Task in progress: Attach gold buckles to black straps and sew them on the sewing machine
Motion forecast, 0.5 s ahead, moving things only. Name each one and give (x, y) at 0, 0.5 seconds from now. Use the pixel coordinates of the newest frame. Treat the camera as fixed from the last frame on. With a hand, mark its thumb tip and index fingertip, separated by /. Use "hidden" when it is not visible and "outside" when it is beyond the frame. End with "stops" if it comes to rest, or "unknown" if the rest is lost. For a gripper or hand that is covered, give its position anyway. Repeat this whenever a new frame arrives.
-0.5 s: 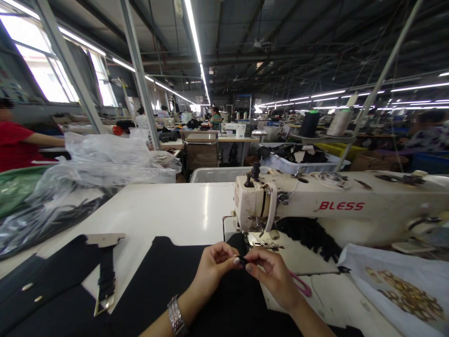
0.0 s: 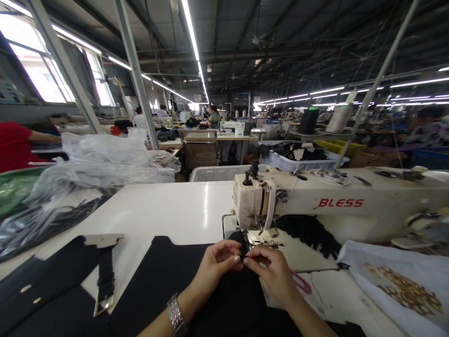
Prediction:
left hand: (242, 258)/(239, 251) (240, 263)/(232, 261)

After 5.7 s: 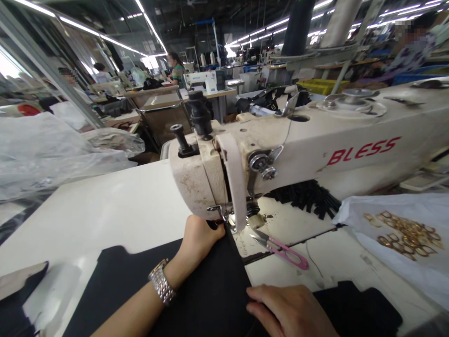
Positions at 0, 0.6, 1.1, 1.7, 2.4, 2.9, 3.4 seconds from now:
black fabric panel: (184, 301) (180, 324) (178, 336) (179, 328) (178, 319) (181, 313) (178, 315)
right hand: (257, 306)/(248, 300) (245, 314)/(246, 302) (248, 320)/(248, 307) (250, 306)/(248, 296) (250, 312)/(245, 302) unknown

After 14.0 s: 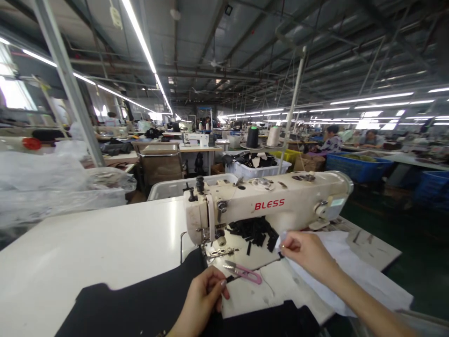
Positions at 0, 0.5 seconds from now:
small gold ring buckle: (281, 246) (226, 271)
right hand: (282, 250)/(283, 254) (229, 271)/(225, 273)

